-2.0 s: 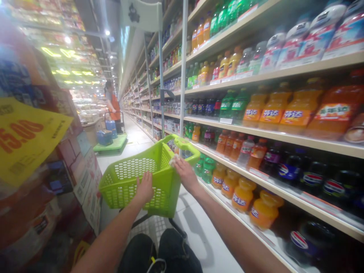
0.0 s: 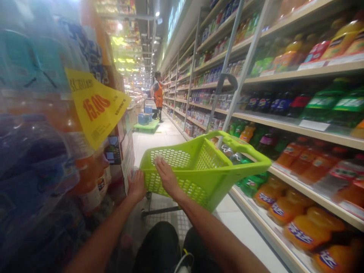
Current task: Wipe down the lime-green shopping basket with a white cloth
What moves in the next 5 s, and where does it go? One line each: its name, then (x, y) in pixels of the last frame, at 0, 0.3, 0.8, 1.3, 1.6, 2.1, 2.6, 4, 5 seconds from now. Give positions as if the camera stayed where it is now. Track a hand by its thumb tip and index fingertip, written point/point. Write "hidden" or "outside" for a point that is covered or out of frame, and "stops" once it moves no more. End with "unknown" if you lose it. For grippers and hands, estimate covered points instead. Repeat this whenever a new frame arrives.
white cloth: (158, 159) (147, 182) (156, 168) (164, 174) (171, 178) (184, 171) (194, 174) (264, 163) (201, 162)
left hand: (144, 187)/(143, 172) (136, 199)/(139, 182) (138, 190)/(140, 173) (148, 192)/(150, 175) (155, 193)/(159, 176) (168, 190)/(172, 174) (179, 190)/(185, 175) (210, 185)/(219, 169) (174, 184)/(177, 168)
right hand: (162, 173)/(154, 164) (149, 192)/(144, 187) (159, 180)/(152, 173) (170, 187)/(162, 181) (173, 190)/(166, 184) (188, 187)/(180, 178) (200, 191)/(192, 183) (264, 184)/(258, 169) (209, 176)/(198, 166)

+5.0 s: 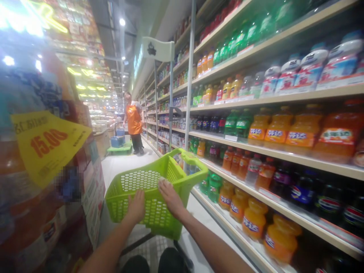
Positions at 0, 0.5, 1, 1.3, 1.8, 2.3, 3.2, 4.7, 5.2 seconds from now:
lime-green shopping basket cart: (155, 193) (158, 192) (159, 190) (165, 189) (163, 189) (159, 188) stops
white cloth: (162, 181) (143, 193) (109, 195) (112, 218) (114, 208) (122, 195) (140, 213) (181, 180) (194, 177)
left hand: (140, 209)/(143, 192) (122, 219)/(129, 200) (98, 232)/(100, 211) (99, 238)/(102, 216) (105, 226)/(107, 206) (108, 220)/(109, 203) (129, 224)/(136, 205) (161, 208)/(166, 191) (168, 206)/(174, 189)
right hand: (169, 193)/(159, 186) (146, 207)/(137, 200) (114, 210)/(106, 205) (114, 226)/(108, 222) (116, 220)/(110, 215) (126, 209)/(119, 204) (144, 223)/(138, 218) (185, 196)/(178, 187) (201, 193)/(194, 183)

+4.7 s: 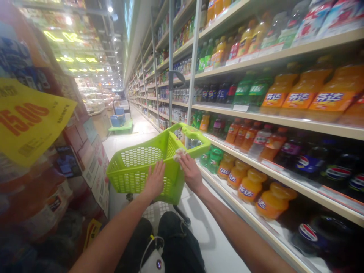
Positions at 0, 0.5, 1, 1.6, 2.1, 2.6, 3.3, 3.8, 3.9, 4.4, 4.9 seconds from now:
lime-green shopping basket cart: (155, 163) (155, 164) (151, 166) (153, 167) (155, 164) (157, 162) (154, 154) (150, 156) (149, 155) (149, 154) (146, 153)
white cloth: (180, 154) (194, 150) (173, 154) (164, 155) (155, 160) (157, 158) (148, 161) (153, 167) (148, 172) (150, 169) (152, 167)
left hand: (159, 181)/(165, 165) (166, 179)/(172, 163) (156, 180)/(159, 163) (143, 184)/(145, 168) (133, 184)/(134, 169) (129, 180)/(130, 166) (136, 188)/(135, 172) (135, 187)/(139, 173) (137, 187)/(141, 173) (134, 186)/(137, 173) (134, 186)/(137, 172)
right hand: (184, 169)/(176, 161) (200, 166)/(194, 156) (180, 166)/(171, 159) (170, 166)/(162, 159) (160, 168)/(151, 162) (161, 164)/(154, 160) (153, 169)/(145, 163) (157, 175)/(149, 168) (155, 179)/(147, 172) (144, 178)/(140, 172) (155, 176)/(149, 169)

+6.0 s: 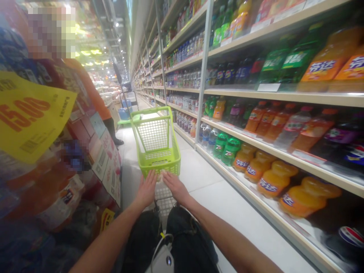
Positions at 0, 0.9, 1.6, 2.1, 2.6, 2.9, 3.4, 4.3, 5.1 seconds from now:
white cloth: (163, 174) (177, 165) (177, 170) (154, 170) (139, 169) (152, 176) (170, 175) (186, 157) (162, 165)
left hand: (150, 189)/(157, 174) (164, 185)/(172, 171) (156, 185)/(164, 172) (141, 187)/(148, 172) (132, 187)/(134, 172) (140, 189)/(145, 173) (156, 187)/(162, 174) (167, 179)/(175, 167) (148, 181)/(156, 168)
right hand: (169, 183)/(162, 178) (180, 177)/(173, 171) (181, 180)/(173, 172) (158, 182)/(151, 177) (144, 182)/(138, 177) (158, 186)/(151, 182) (172, 183)/(166, 179) (190, 169)/(183, 160) (166, 178)/(159, 171)

